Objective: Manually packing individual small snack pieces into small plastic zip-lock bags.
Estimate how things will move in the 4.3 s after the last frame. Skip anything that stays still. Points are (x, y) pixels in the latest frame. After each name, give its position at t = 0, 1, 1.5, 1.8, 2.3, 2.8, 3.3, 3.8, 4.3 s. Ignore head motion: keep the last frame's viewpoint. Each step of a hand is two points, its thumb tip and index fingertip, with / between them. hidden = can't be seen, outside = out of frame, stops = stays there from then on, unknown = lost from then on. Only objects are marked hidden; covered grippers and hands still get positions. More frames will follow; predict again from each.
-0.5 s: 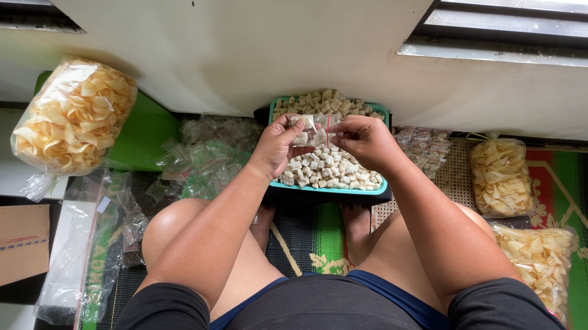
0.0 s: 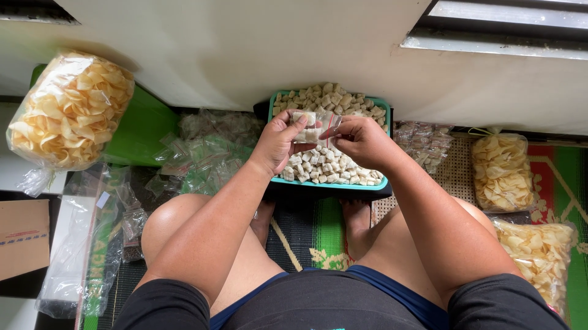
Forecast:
small clear zip-lock bag with red seal: (315, 127) (283, 118) (283, 119) (291, 119) (307, 127) (309, 127) (311, 128) stops
small pale snack cube: hidden hidden (322, 107) (322, 118) (318, 121) hidden hidden hidden hidden
left hand: (308, 117)/(307, 116) (272, 105)/(273, 105) (274, 107)/(274, 106) (280, 107)/(281, 105) (299, 116)/(297, 113) (299, 113)/(300, 111) (310, 123)/(306, 113) (300, 118)/(302, 114) (316, 131)/(308, 118)
right hand: (333, 138)/(326, 140) (321, 143)/(318, 136) (327, 113)/(326, 102) (331, 123)/(336, 114) (326, 125)/(330, 119) (327, 124)/(329, 117) (329, 125)/(330, 116) (336, 124)/(329, 117) (322, 128)/(324, 121)

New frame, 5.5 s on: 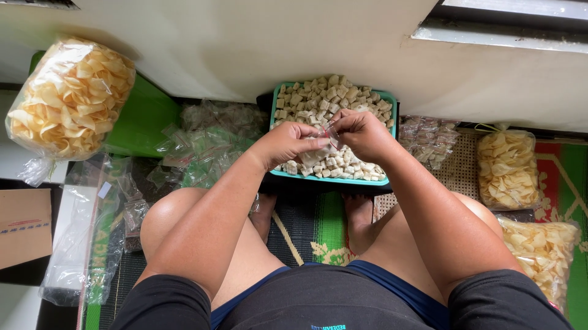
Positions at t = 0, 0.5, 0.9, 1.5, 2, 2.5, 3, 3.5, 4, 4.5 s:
small clear zip-lock bag with red seal: (318, 147) (305, 133) (299, 120) (295, 125) (297, 134) (306, 141) (311, 139) (315, 145) (318, 141) (319, 139)
small pale snack cube: hidden hidden hidden hidden (325, 114) (317, 128) hidden hidden hidden hidden
left hand: (330, 143)/(330, 139) (312, 123)/(315, 128) (300, 106)/(304, 115) (292, 106)/(300, 116) (299, 119)/(305, 124) (312, 128)/(318, 131) (316, 124)/(321, 128) (326, 135)/(326, 134) (322, 123)/(320, 123) (319, 118)/(318, 121)
right hand: (335, 137)/(327, 135) (331, 122)/(321, 111) (322, 149)/(323, 142) (318, 150)/(320, 149) (329, 116)/(332, 116) (323, 133)/(324, 131) (329, 139)/(327, 130) (324, 136)/(326, 129) (324, 132)/(329, 126) (323, 124)/(329, 128)

